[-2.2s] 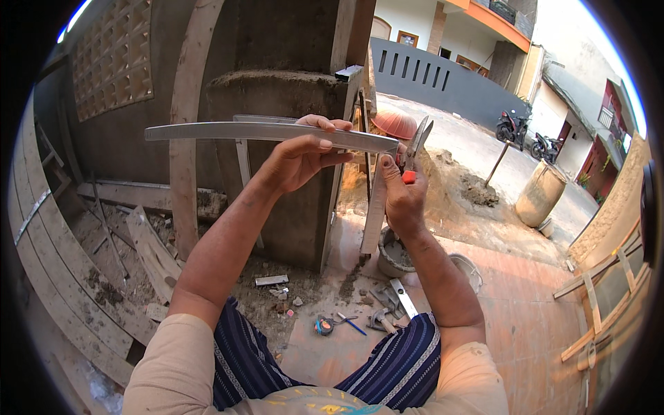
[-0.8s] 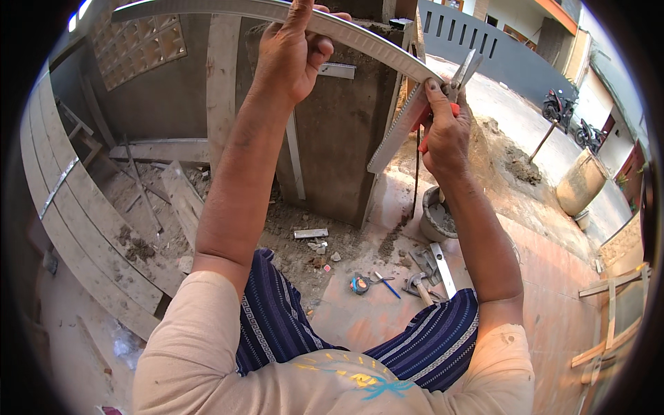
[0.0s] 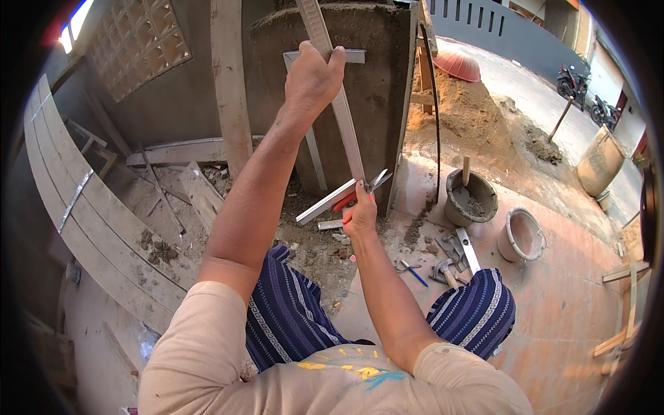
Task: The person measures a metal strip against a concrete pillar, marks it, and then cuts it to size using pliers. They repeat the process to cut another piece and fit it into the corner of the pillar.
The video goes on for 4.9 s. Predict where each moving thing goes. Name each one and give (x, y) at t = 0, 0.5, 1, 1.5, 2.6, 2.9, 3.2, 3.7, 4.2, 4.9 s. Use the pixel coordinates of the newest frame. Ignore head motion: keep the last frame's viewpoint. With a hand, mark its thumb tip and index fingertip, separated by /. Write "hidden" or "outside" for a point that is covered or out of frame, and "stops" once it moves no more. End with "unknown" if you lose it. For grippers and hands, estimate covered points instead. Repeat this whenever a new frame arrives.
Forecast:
long silver metal strip: (342, 116) (357, 141) (358, 156) stops
red-handled tin snips: (363, 193) (356, 215) (355, 217) (358, 218) (352, 212) (350, 209) stops
left hand: (338, 52)/(317, 56) (371, 105)/(351, 107) (372, 127)/(354, 127) (368, 135)/(349, 135) (371, 131)/(346, 142) (367, 133)/(345, 139) (369, 132)/(347, 142) (370, 131)/(345, 144) (369, 133)/(345, 140) (368, 137)/(344, 142)
right hand: (362, 181)/(359, 180) (359, 205)/(355, 205) (363, 204)/(353, 207) (367, 206)/(358, 208) (361, 205)/(357, 202) stops

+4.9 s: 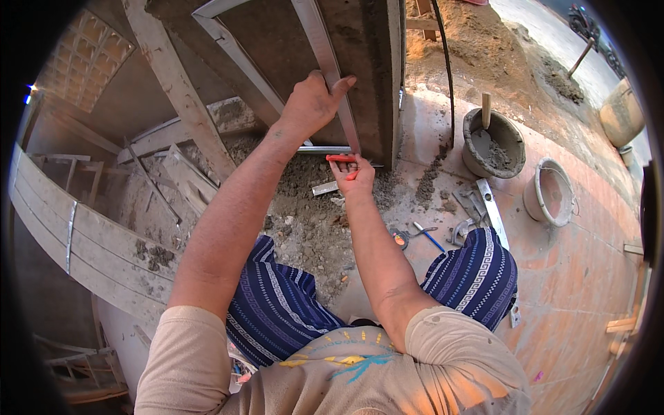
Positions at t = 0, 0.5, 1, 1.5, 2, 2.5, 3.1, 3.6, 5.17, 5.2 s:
long silver metal strip: (344, 109) (343, 105) (343, 106) (345, 104) (352, 96) (385, 84) (368, 98) (368, 98) (383, 178) (379, 179)
red-handled tin snips: (349, 161) (350, 161) (351, 160) (350, 157) (350, 155) (359, 155) (349, 159) (350, 159) (347, 198) (344, 204)
left hand: (351, 83)/(321, 93) (351, 84)/(323, 98) (343, 83)/(319, 91) (347, 85)/(321, 93) (307, 153)/(309, 158) (323, 153)/(327, 151) (333, 148)/(331, 149) (320, 149)/(328, 148) (289, 148)/(297, 147) (286, 147)/(294, 146)
right hand: (359, 155)/(355, 152) (362, 155)/(356, 152) (361, 154)/(355, 151) (357, 154)/(356, 150) (360, 148)/(355, 148) (375, 143)/(361, 142) (357, 156)/(357, 152) (359, 152)/(358, 152) (348, 189)/(342, 187) (346, 193)/(339, 192)

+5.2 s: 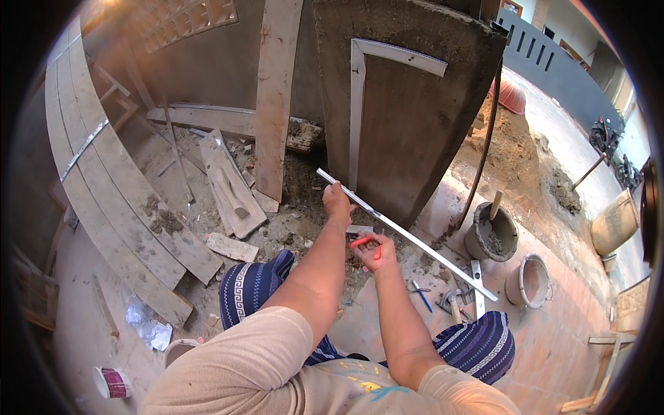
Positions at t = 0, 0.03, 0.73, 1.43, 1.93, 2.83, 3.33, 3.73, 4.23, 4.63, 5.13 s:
long silver metal strip: (405, 234) (402, 234) (409, 177) (506, 145) (470, 141) (461, 148) (455, 153) (373, 208) (366, 210) (367, 217) (366, 220)
red-handled tin snips: (368, 242) (363, 246) (381, 274) (530, 200) (500, 198) (486, 198) (485, 200) (499, 191) (480, 197) (478, 199) (476, 201)
left hand: (338, 182)/(343, 183) (337, 180)/(342, 181) (380, 88)/(378, 76) (514, 155)/(513, 135) (477, 152)/(475, 134) (469, 157)/(465, 138) (462, 165)/(465, 140) (466, 152)/(452, 134) (449, 163)/(438, 167) (454, 176)/(437, 180) (456, 183)/(439, 189)
right hand: (372, 234)/(366, 231) (369, 237)/(362, 235) (369, 289)/(389, 280) (522, 202)/(522, 208) (494, 203)/(500, 210) (481, 205)/(487, 208) (478, 204)/(483, 212) (490, 196)/(491, 203) (472, 206)/(476, 214) stops

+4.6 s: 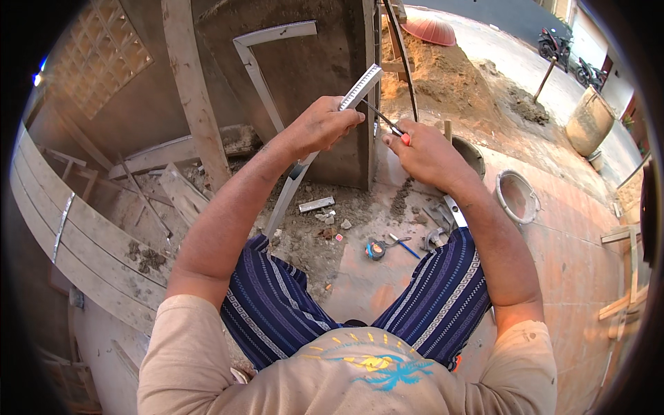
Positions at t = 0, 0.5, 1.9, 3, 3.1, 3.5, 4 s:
left hand: (360, 116)/(346, 127) (362, 122)/(349, 133) (357, 122)/(344, 136) (348, 103)/(325, 105) (353, 109)/(333, 114) (356, 117)/(342, 118) (354, 123)/(344, 123)

